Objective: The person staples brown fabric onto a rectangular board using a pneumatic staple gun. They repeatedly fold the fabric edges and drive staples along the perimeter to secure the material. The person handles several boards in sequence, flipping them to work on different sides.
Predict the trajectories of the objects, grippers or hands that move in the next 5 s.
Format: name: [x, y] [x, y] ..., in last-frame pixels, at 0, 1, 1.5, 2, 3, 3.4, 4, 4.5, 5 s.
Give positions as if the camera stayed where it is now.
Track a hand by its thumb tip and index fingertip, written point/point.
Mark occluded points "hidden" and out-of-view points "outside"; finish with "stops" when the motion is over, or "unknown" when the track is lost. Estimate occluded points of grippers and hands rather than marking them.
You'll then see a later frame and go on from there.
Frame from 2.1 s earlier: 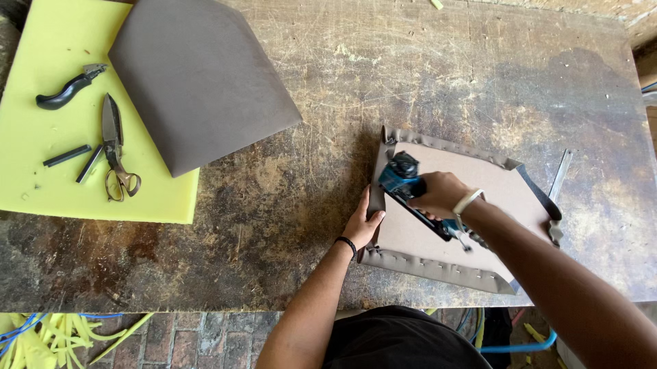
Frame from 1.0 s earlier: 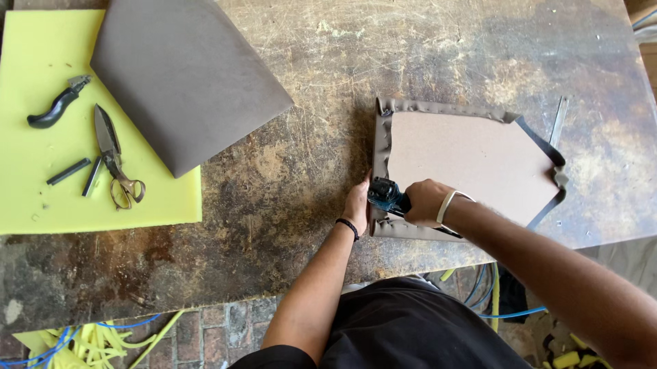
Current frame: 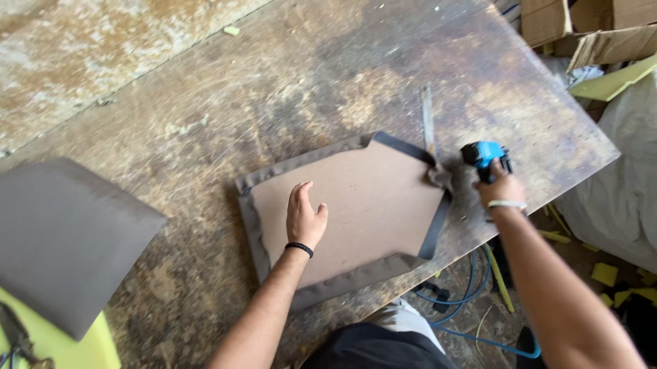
blue pneumatic staple gun: [490, 167] [492, 170] [492, 170] [492, 170] [484, 164] [464, 183] [390, 230] [364, 261] [353, 244]
pentagonal board with stapled brown fabric: [344, 217] [313, 182] [241, 284] [273, 293] [277, 275] [293, 277] [281, 300] [283, 285] [274, 295]
left hand: [321, 205]/[309, 184] [273, 257]/[257, 239] [203, 194]/[190, 163] [234, 195]/[217, 164] [236, 208]/[223, 164] [260, 224]/[244, 171] [275, 206]/[264, 153] [222, 173]/[280, 121] [259, 208]/[234, 145]
right hand: [473, 185]/[494, 160] [326, 106]/[318, 70] [248, 180]/[233, 147] [242, 183]/[240, 176] [459, 191]/[492, 168] [446, 190]/[454, 189] [369, 278]/[373, 264] [364, 310]/[354, 260] [353, 278]/[356, 252]

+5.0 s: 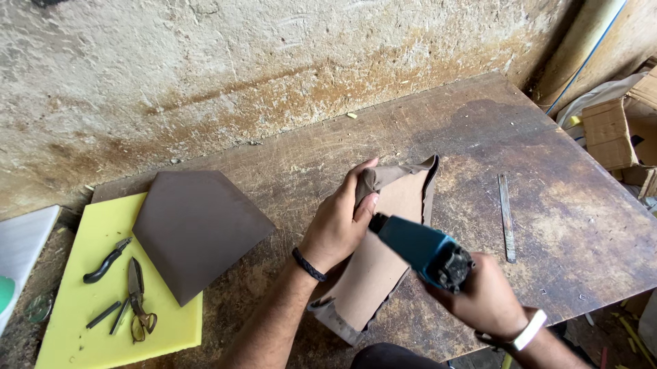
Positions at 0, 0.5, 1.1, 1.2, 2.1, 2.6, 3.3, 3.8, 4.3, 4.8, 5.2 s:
blue pneumatic staple gun: [426, 254] [444, 228] [447, 225] [447, 236] [436, 278] [436, 278] [436, 278] [439, 275] [377, 324] [374, 313] [391, 272]
pentagonal board with stapled brown fabric: [375, 251] [379, 255] [372, 257] [370, 252] [364, 201] [362, 197] [367, 207] [372, 214] [369, 211] [368, 203] [355, 215]
left hand: [377, 195]/[373, 156] [375, 212]/[379, 160] [369, 200]/[363, 157] [365, 191]/[359, 149] [337, 256]/[318, 225] [329, 252]/[321, 233] [338, 269]/[315, 227] [346, 263]/[321, 229] [338, 267]/[317, 224] [338, 268]/[314, 221] [320, 193]/[345, 161]
right hand: [423, 282]/[427, 265] [438, 265]/[441, 242] [441, 260]/[449, 249] [445, 267]/[455, 253] [332, 278]/[337, 254] [326, 261]/[334, 264] [348, 264]/[343, 266] [441, 298]/[450, 268] [393, 334]/[379, 287] [392, 331]/[381, 283] [405, 288]/[398, 243]

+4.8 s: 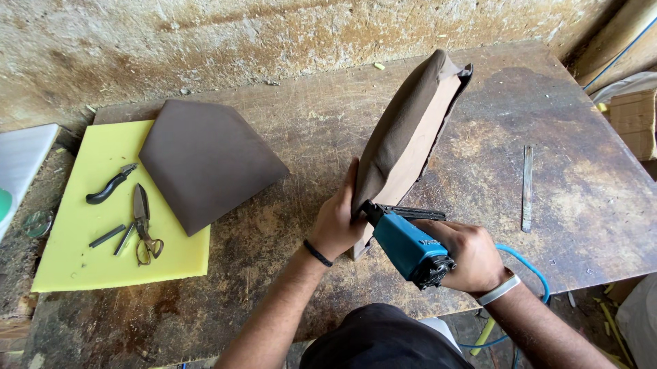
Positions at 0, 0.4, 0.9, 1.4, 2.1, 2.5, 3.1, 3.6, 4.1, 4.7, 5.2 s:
blue pneumatic staple gun: [413, 246] [430, 211] [434, 191] [462, 163] [434, 212] [416, 216] [412, 216] [458, 215] [472, 221] stops
pentagonal board with stapled brown fabric: [409, 144] [398, 152] [404, 154] [404, 159] [412, 155] [407, 149] [408, 144] [400, 143] [398, 180] [371, 211] [342, 224]
left hand: [368, 209]/[350, 159] [369, 122]/[389, 98] [390, 153]/[382, 101] [391, 160]/[387, 100] [375, 196]/[360, 148] [366, 197]/[353, 144] [363, 199]/[348, 151] [370, 166]/[353, 121] [370, 174]/[354, 149] [365, 148]/[370, 159] [358, 166]/[348, 167]
right hand: [421, 270]/[415, 224] [435, 232]/[433, 188] [447, 210]/[440, 172] [465, 186]/[462, 152] [435, 229]/[430, 190] [428, 233]/[417, 197] [422, 233]/[416, 199] [451, 234]/[463, 210] [432, 153]/[436, 133] [383, 157]/[400, 143] [374, 165]/[378, 164]

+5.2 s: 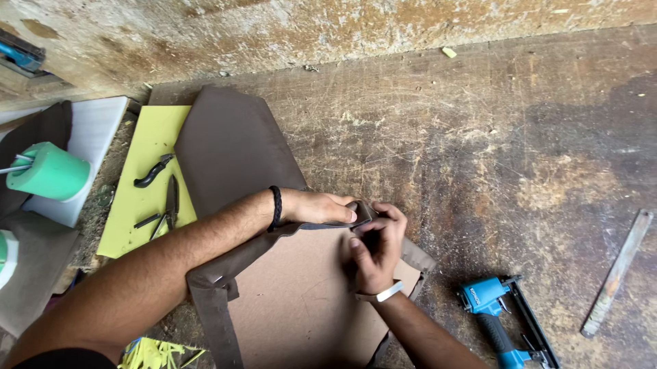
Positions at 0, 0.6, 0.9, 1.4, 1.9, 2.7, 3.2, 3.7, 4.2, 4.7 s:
blue pneumatic staple gun: [503, 320] [503, 320] [503, 320] [468, 288] [399, 254] [390, 283] [401, 259] [364, 285] [335, 321] [339, 326]
pentagonal board with stapled brown fabric: [303, 297] [295, 304] [298, 299] [302, 295] [295, 289] [303, 298] [306, 299] [300, 313] [280, 329] [289, 339]
left hand: [352, 216]/[354, 202] [356, 207]/[346, 232] [352, 222]/[333, 225] [350, 224]/[331, 209] [345, 235]/[338, 213] [315, 236]/[339, 197] [316, 236]/[337, 194] [312, 253]/[340, 210] [256, 247]/[294, 218] [261, 261]/[294, 241]
right hand: [354, 235]/[365, 230] [359, 215]/[349, 231] [418, 275]/[423, 280] [455, 294]/[470, 290] [390, 272]/[388, 256] [382, 312]/[395, 313] [393, 274]/[397, 268] [360, 295]/[368, 286] [335, 343]/[334, 315] [337, 325]/[356, 310]

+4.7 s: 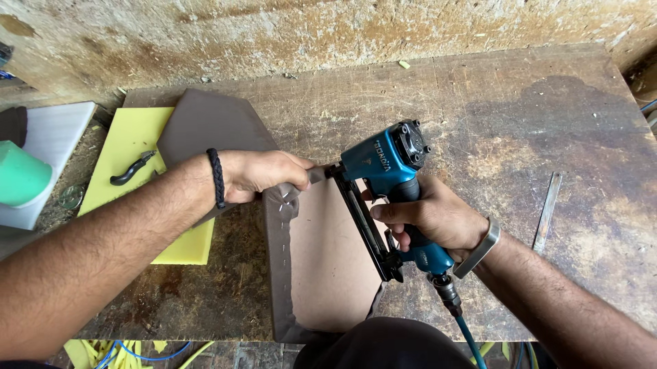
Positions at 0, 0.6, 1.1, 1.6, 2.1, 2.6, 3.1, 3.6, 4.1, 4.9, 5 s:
blue pneumatic staple gun: [390, 195] [378, 197] [374, 198] [471, 228] [494, 253] [488, 259] stops
pentagonal board with stapled brown fabric: [323, 256] [323, 255] [325, 255] [314, 235] [384, 155] [362, 218] [366, 221] [237, 159] [222, 152] stops
left hand: [303, 188]/[321, 182] [310, 192]/[321, 166] [294, 122]/[314, 142] [268, 221]/[262, 204] [360, 167]/[361, 137] [318, 303]/[306, 280] [316, 263]/[320, 279] [219, 218]/[234, 226] [249, 236]/[262, 239] outside/[152, 354] outside/[124, 368]
right hand: [375, 217]/[385, 211] [366, 222]/[370, 215] [365, 227]/[363, 219] [463, 246]/[474, 221] [478, 273]/[491, 242] [426, 256]/[428, 239] [408, 232]/[404, 240] [291, 169]/[296, 169] [324, 243]/[325, 243] [327, 269]/[303, 264] [297, 272]/[274, 269]

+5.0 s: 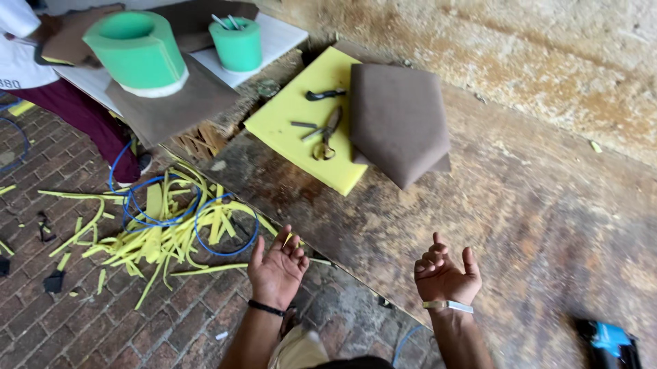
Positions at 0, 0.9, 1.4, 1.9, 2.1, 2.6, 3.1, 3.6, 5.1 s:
board draped in loose brown fabric: [195, 23] [195, 23] [195, 23] [229, 39] [236, 56] [232, 45] outside outside [493, 270]
left hand: [258, 237]/[286, 229] [173, 127]/[195, 123] [189, 52]/[197, 54] [201, 63]/[203, 73] [215, 75]/[212, 88] [210, 46]/[213, 66] outside outside [457, 327]/[453, 330]
right hand: [465, 248]/[434, 234] [345, 161]/[328, 155] [308, 126]/[297, 125] [280, 99]/[273, 101] [280, 84]/[275, 87] [277, 98]/[273, 102] [271, 113]/[268, 114] [272, 179]/[270, 172] outside/[572, 365]

